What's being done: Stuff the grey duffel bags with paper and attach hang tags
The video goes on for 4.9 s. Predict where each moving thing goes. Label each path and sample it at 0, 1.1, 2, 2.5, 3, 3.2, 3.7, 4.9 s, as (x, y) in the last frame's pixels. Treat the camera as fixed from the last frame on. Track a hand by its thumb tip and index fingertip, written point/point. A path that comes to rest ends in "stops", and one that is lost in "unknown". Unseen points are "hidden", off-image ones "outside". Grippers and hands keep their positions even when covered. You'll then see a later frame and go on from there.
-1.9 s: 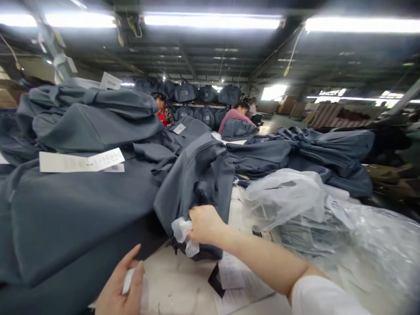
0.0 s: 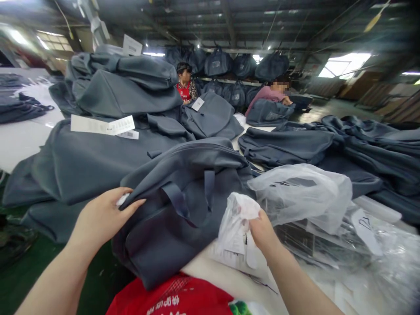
grey duffel bag: (180, 206) (173, 205) (178, 208) (176, 210) (180, 214) (182, 218) (178, 223) (175, 213)
crumpled white paper: (122, 200) hidden (98, 248) (75, 268) (120, 245) (120, 240) (111, 224) (151, 230)
crumpled white paper: (236, 223) (211, 217) (164, 216) (166, 222) (165, 213) (148, 221) (142, 216) (204, 165)
right hand: (239, 210)/(234, 205) (207, 196)/(201, 196) (156, 210)/(155, 212) (160, 216)/(155, 219) (157, 222)/(142, 201) (137, 231)/(137, 220) (138, 208)/(138, 211) (196, 159)/(200, 161)

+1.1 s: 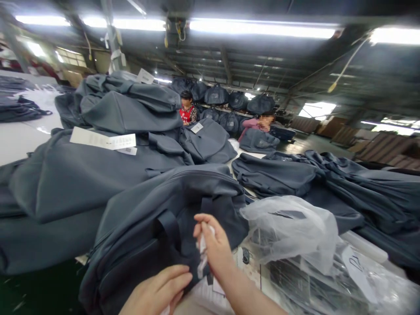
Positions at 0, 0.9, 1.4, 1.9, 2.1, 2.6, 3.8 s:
grey duffel bag: (164, 232) (168, 236) (166, 238) (170, 243) (172, 248) (166, 254) (164, 241)
crumpled white paper: hidden (62, 285) outside (96, 282) (98, 276) (87, 253) (134, 262)
crumpled white paper: (204, 249) (152, 246) (154, 253) (156, 242) (135, 251) (129, 244) (200, 189)
right hand: (201, 224)/(194, 223) (144, 237)/(143, 240) (148, 245)/(142, 249) (145, 253)/(132, 226) (120, 263)/(121, 250) (126, 234)/(125, 238) (193, 183)/(196, 185)

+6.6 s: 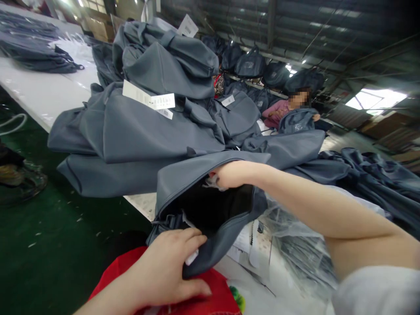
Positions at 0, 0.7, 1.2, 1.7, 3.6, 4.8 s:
grey duffel bag: (209, 210) (211, 199) (215, 212) (215, 215) (209, 193) (209, 193)
crumpled white paper: (192, 256) (160, 184) (266, 165) hidden hidden (222, 231)
crumpled white paper: (213, 180) (267, 167) (287, 190) (271, 180) hidden hidden
white printed hang tag: hidden hidden hidden hidden (266, 246) (282, 231)
left hand: (207, 286)/(208, 237) (186, 176)/(187, 173) (274, 175)/(266, 164) (273, 166)/(268, 163) unknown
right hand: (218, 183)/(207, 181) (265, 163)/(264, 171) (282, 182)/(277, 171) (261, 178)/(263, 159) (271, 242)/(269, 241) (299, 237)/(294, 229)

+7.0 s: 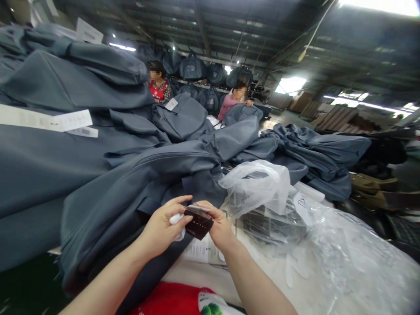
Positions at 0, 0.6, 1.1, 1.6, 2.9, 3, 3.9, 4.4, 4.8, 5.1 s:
grey duffel bag: (141, 214) (141, 214) (141, 214) (141, 214) (161, 209) (159, 212) (168, 208) (167, 210) (167, 212) (167, 208)
crumpled white paper: (177, 223) (167, 246) (153, 264) (105, 297) (97, 262) (92, 252) (134, 218) (127, 216) (120, 214) (125, 215)
black hang tag: (198, 223) (184, 238) (162, 266) (131, 288) (131, 244) (129, 234) hidden hidden (133, 224) (145, 223)
white printed hang tag: (200, 209) (179, 232) hidden hidden hidden hidden hidden hidden (141, 235) (157, 231)
left hand: (190, 215)/(193, 215) (173, 241)/(170, 227) (160, 254)/(166, 245) (120, 275)/(124, 243) (117, 225)/(118, 229) (113, 214)/(113, 218) (143, 198)/(132, 194) unknown
right hand: (197, 213)/(192, 207) (194, 229)/(191, 226) (160, 227)/(162, 233) (150, 232)/(147, 244) (155, 194)/(151, 193) (150, 185)/(145, 178) (139, 180)/(144, 184) (163, 192)/(160, 203) (169, 236)/(145, 218) (129, 312)/(116, 246)

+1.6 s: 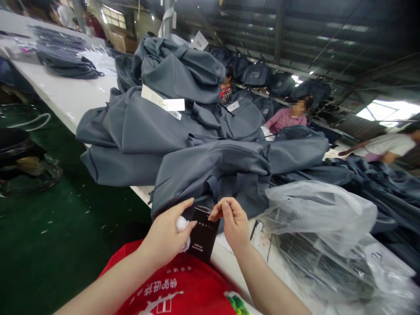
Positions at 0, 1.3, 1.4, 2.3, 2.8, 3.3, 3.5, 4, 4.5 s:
grey duffel bag: (210, 184) (223, 190) (222, 191) (225, 192) (222, 194) (220, 195) (223, 192) (218, 196) (216, 197)
crumpled white paper: (183, 230) (190, 204) (189, 195) (202, 187) (197, 184) (193, 181) (200, 182) (199, 194) (193, 178)
black hang tag: (202, 234) (208, 203) (209, 196) hidden hidden (199, 192) (210, 194) (218, 199) (217, 190)
white printed hang tag: hidden hidden hidden hidden hidden (206, 202) (221, 205) hidden hidden
left hand: (194, 221)/(195, 202) (206, 185)/(198, 189) (206, 176)/(197, 180) (212, 175)/(202, 169) unknown
right hand: (223, 201)/(216, 210) (222, 176)/(217, 174) (221, 167)/(216, 161) (211, 161)/(213, 165) (233, 177)/(228, 184) (239, 212)/(217, 190) (205, 247)/(196, 200) (221, 205)/(209, 197) (223, 189)/(216, 193)

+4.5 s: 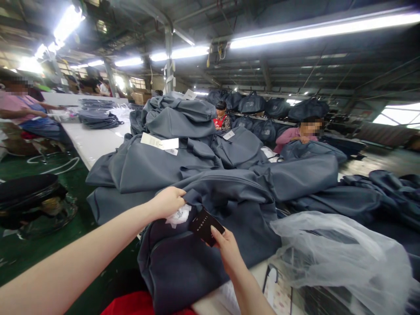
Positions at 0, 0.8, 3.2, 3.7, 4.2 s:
grey duffel bag: (207, 236) (210, 228) hidden (172, 92) (172, 92)
crumpled white paper: (178, 216) (99, 236) hidden hidden (153, 250)
black hang tag: (207, 227) (204, 243) hidden hidden hidden
white printed hang tag: hidden (189, 241) hidden (153, 72) hidden
left hand: (182, 201)/(188, 205) (121, 223)/(117, 217) unknown
right hand: (211, 227)/(208, 231) (212, 249)/(212, 244) unknown

